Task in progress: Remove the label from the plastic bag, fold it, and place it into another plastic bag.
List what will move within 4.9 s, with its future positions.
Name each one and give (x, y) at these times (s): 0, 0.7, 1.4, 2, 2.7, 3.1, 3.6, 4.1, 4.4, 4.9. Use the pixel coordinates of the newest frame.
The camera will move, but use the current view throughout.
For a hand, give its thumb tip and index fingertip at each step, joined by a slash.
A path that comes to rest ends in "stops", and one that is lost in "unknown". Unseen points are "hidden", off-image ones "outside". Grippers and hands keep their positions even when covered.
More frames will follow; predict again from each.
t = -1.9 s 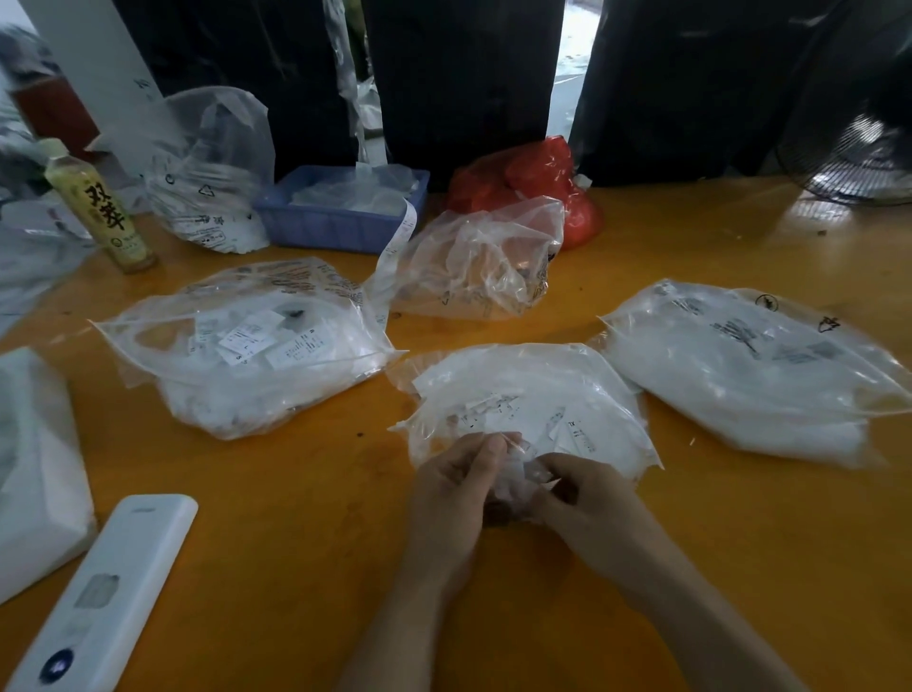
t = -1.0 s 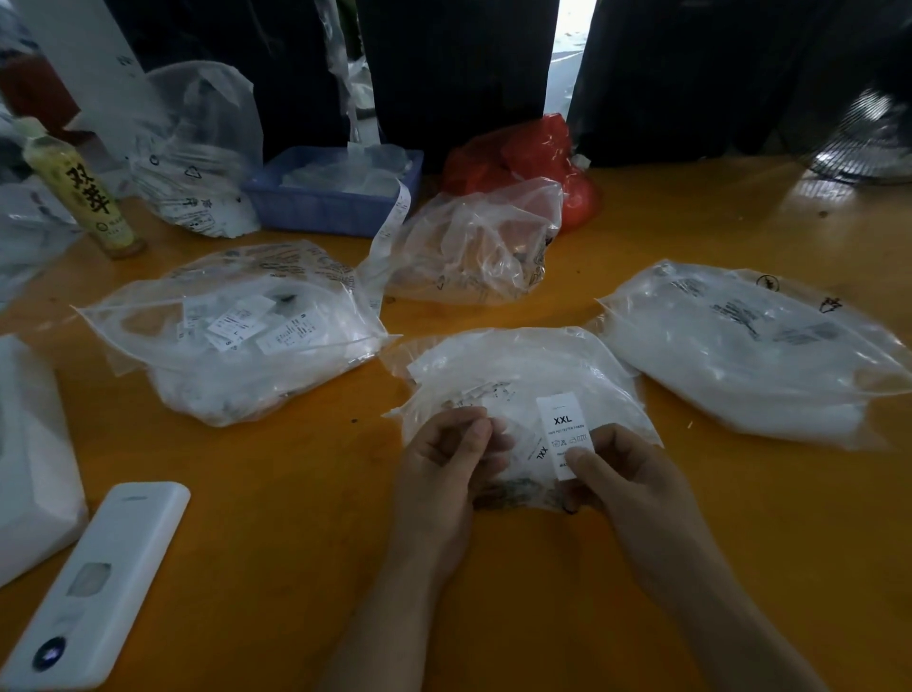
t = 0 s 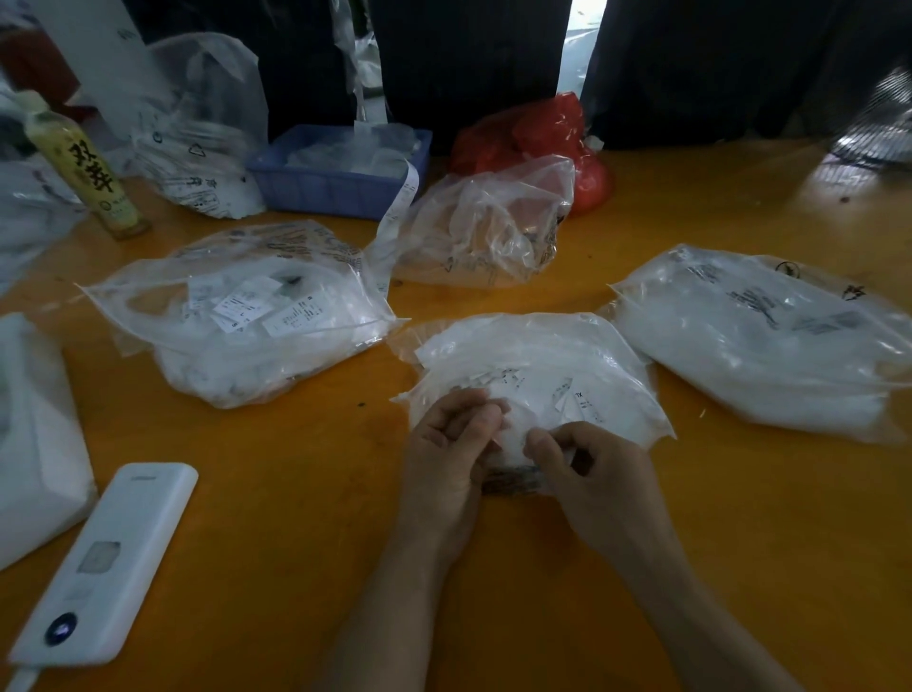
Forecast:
white XXL size label: (581, 395) (571, 381) (600, 369) (577, 381) (562, 389) (556, 402) (547, 409) (560, 414) (566, 420) (610, 381)
small clear plastic pouch: (513, 432) (532, 430) (524, 424) (534, 424) (537, 422) (537, 419) (535, 420) (541, 429) (542, 433) (533, 431)
left hand: (500, 405)/(490, 393) (530, 430)/(523, 402) (509, 413)/(518, 395) (518, 424)/(524, 398) (526, 432)/(525, 398) (525, 430)/(526, 398) (521, 415)/(528, 391) (529, 425)/(531, 410) (526, 425)/(526, 407) (523, 423)/(516, 403)
right hand: (529, 429)/(528, 451) (584, 383)/(579, 371) (599, 379)/(599, 357) (578, 385)/(582, 375) (566, 391)/(569, 386) (576, 403)/(571, 390) (573, 408)/(566, 397) (587, 411)/(575, 403) (584, 420)/(574, 415) (612, 382)/(611, 359)

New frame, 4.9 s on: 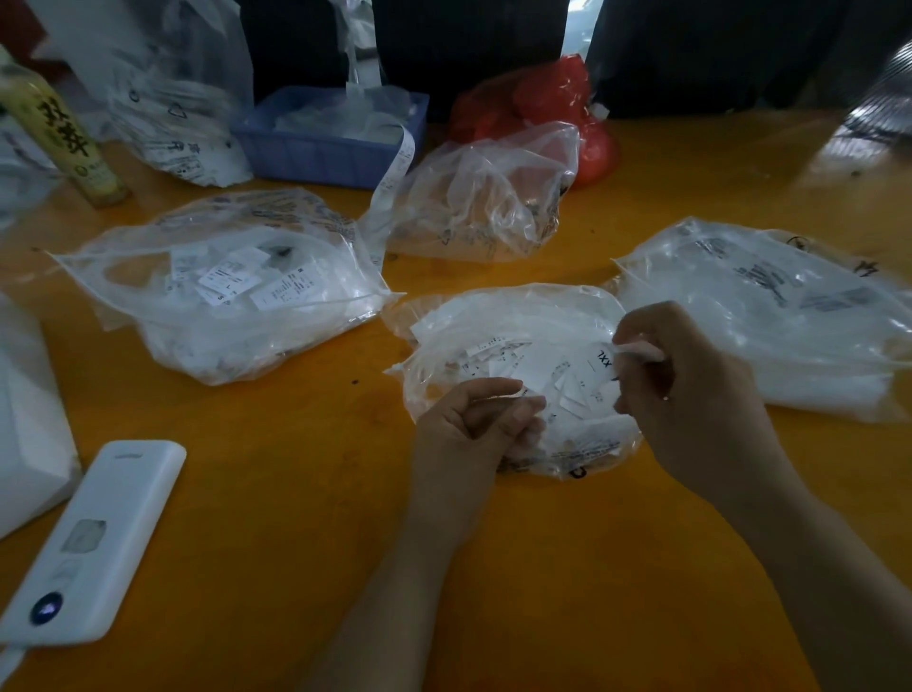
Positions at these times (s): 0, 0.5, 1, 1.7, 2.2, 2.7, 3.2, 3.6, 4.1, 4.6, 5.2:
white XXL size label: (616, 358) hidden hidden hidden hidden (615, 343) (580, 361) (577, 363) (570, 393) (539, 389) (321, 268)
small clear plastic pouch: (533, 410) (526, 414) (530, 413) (537, 413) (542, 407) (531, 409) (534, 409) (538, 406) (544, 410) (535, 398) (317, 272)
left hand: (524, 401)/(516, 381) (527, 403)/(518, 391) (523, 402)/(514, 389) (541, 416)/(531, 396) (524, 404)/(533, 391) (519, 401)/(524, 385) (531, 405)/(529, 387) (531, 408)/(532, 389) (531, 407)/(533, 385) (522, 394)/(521, 373) (288, 276)/(283, 265)
right hand: (618, 359)/(618, 335) (534, 415)/(557, 414) (543, 416)/(553, 409) (540, 398)/(547, 409) (555, 388)/(543, 397) (588, 356)/(583, 306) (584, 362)/(569, 349) (577, 361)/(566, 351) (571, 390)/(559, 381) (543, 404)/(536, 378) (564, 386)/(555, 382)

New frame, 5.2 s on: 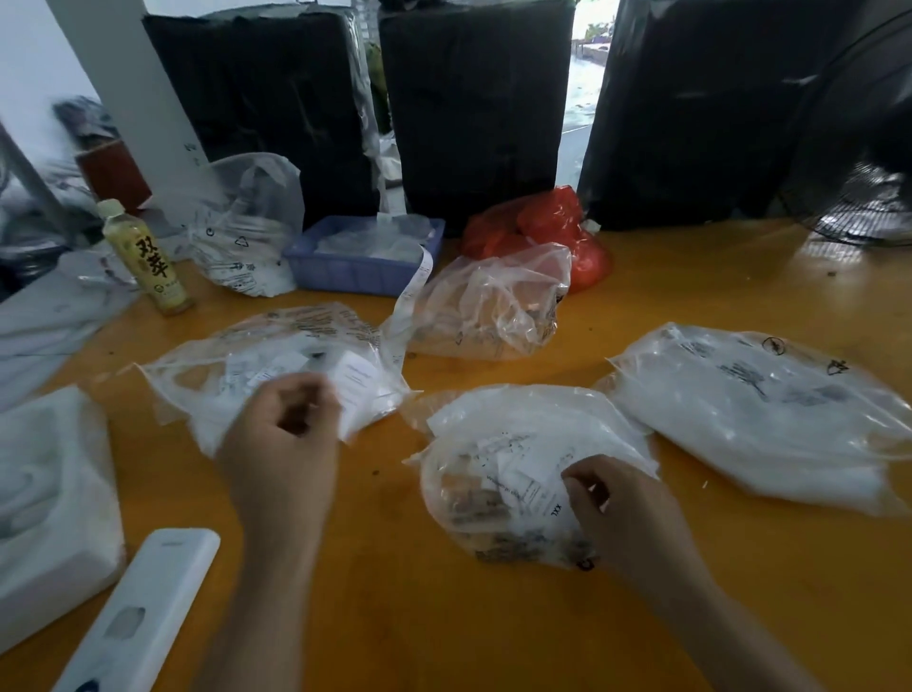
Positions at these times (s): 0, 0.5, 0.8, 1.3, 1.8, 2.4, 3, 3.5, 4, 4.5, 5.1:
white XXL size label: (353, 382) (289, 376) (284, 388) stops
small clear plastic pouch: (351, 385) (288, 379) (284, 388) stops
white XXL size label: hidden hidden hidden hidden hidden hidden hidden hidden (597, 473) (610, 494) (601, 492)
small clear plastic pouch: hidden hidden hidden hidden hidden (546, 519) (506, 502) (511, 501) (536, 498) (539, 507) (545, 507)
left hand: (326, 386)/(323, 378) (257, 377)/(254, 385) (400, 375)/(405, 371) (513, 475)/(525, 470) (515, 484)/(529, 478) (537, 499)/(536, 482) (501, 482)/(502, 469) (503, 479)/(504, 468) (525, 478)/(529, 469) (527, 495)/(532, 482) (535, 497)/(540, 476)
right hand: (566, 479)/(557, 475) (614, 435)/(605, 433) (712, 394)/(738, 414) (762, 412)/(745, 419) (756, 388)/(755, 402) (554, 493)/(541, 503) (589, 469)/(599, 464) (529, 477)/(535, 450) (616, 465)/(604, 474) (597, 480)/(600, 484) (589, 492)/(586, 476)

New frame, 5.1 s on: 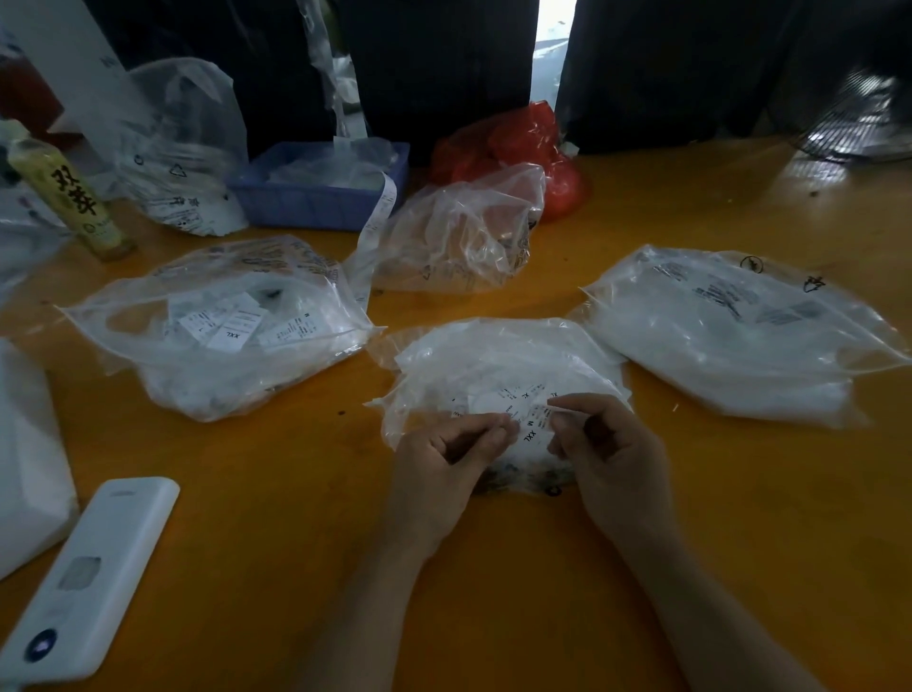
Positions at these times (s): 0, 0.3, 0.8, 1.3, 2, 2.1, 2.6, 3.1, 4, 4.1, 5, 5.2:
white XXL size label: (567, 414) (550, 419) (531, 426) (524, 427) (512, 416) (465, 389) (247, 309) (220, 322) stops
small clear plastic pouch: (510, 432) (512, 434) (516, 437) (520, 431) (512, 418) (462, 390) (247, 311) (220, 322) stops
left hand: (502, 424)/(507, 403) (509, 431)/(511, 413) (510, 434)/(513, 415) (501, 430)/(507, 408) (490, 422)/(494, 398) (447, 393)/(442, 364) (231, 317)/(206, 306) (522, 405)/(529, 411) (499, 408)/(496, 398) (495, 406)/(492, 393) (446, 387)/(494, 401) (474, 404)/(486, 405)
right hand: (557, 417)/(554, 401) (547, 421)/(543, 409) (542, 424)/(539, 411) (537, 422)/(556, 387) (547, 413)/(547, 409) (563, 404)/(557, 397) (551, 414)/(546, 406) (513, 437)/(517, 389) (702, 318)/(707, 333) (700, 310)/(704, 330) (508, 392)/(507, 406) (539, 363)/(527, 391)

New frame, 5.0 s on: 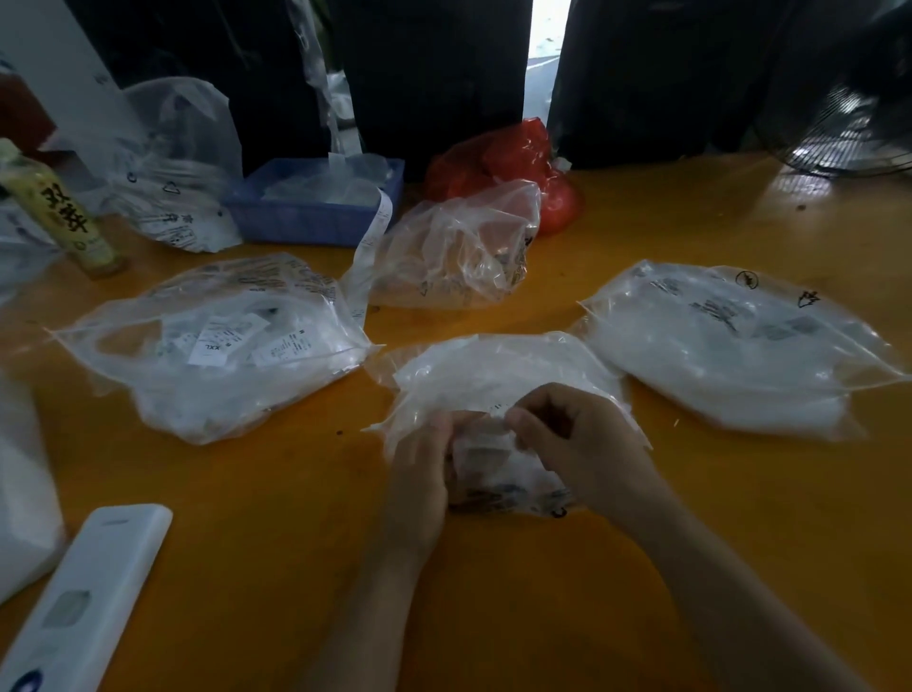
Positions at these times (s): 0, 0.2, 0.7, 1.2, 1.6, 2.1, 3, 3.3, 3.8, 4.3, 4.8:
white XXL size label: hidden hidden (536, 416) (556, 411) (569, 419) (569, 421) (537, 442) (522, 440) (510, 436) (223, 327) (182, 340)
small clear plastic pouch: (483, 447) (478, 440) (476, 434) (485, 437) (492, 443) (500, 448) (509, 456) (516, 448) (509, 437) (223, 328) (182, 340)
left hand: (448, 408)/(496, 420) (475, 423)/(488, 424) (463, 410)/(473, 404) (478, 411)/(480, 406) (485, 431)/(486, 412) (496, 435)/(502, 422) (503, 443)/(508, 427) (500, 439)/(503, 421) (493, 433)/(494, 412) (228, 320)/(197, 312) (408, 361)/(423, 361)
right hand: (511, 411)/(510, 426) (541, 381)/(529, 409) (543, 418)/(541, 423) (549, 414)/(551, 420) (551, 416)/(557, 412) (561, 413)/(563, 398) (533, 436)/(525, 422) (542, 428)/(545, 409) (536, 436)/(538, 416) (542, 436)/(539, 415) (517, 442)/(522, 408)

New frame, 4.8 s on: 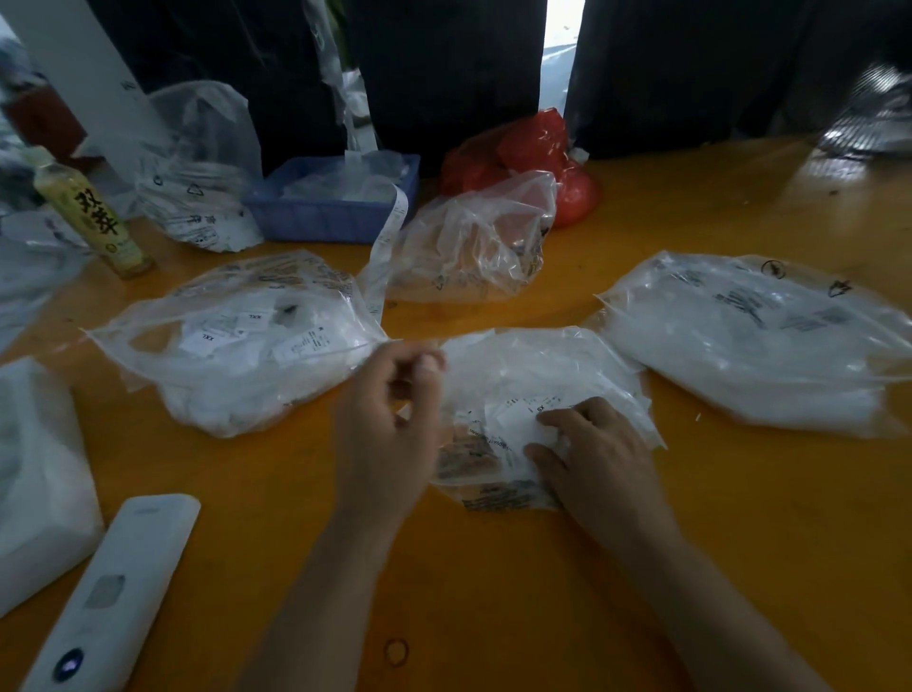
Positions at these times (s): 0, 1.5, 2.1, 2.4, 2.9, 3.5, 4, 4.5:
small clear plastic pouch: hidden hidden (530, 442) (510, 439) (520, 441) (495, 438) stops
left hand: (424, 356)/(439, 356) (504, 430)/(519, 430) (511, 419)/(524, 412) (495, 421)/(502, 416) (516, 430)/(509, 417) (481, 412)/(485, 406) stops
right hand: (533, 437)/(538, 403) (748, 293)/(754, 315) (555, 414)/(537, 437) (526, 425)/(526, 421) (529, 424)/(528, 434) (520, 430)/(524, 415) (530, 436)/(537, 438) (546, 430)/(531, 400)

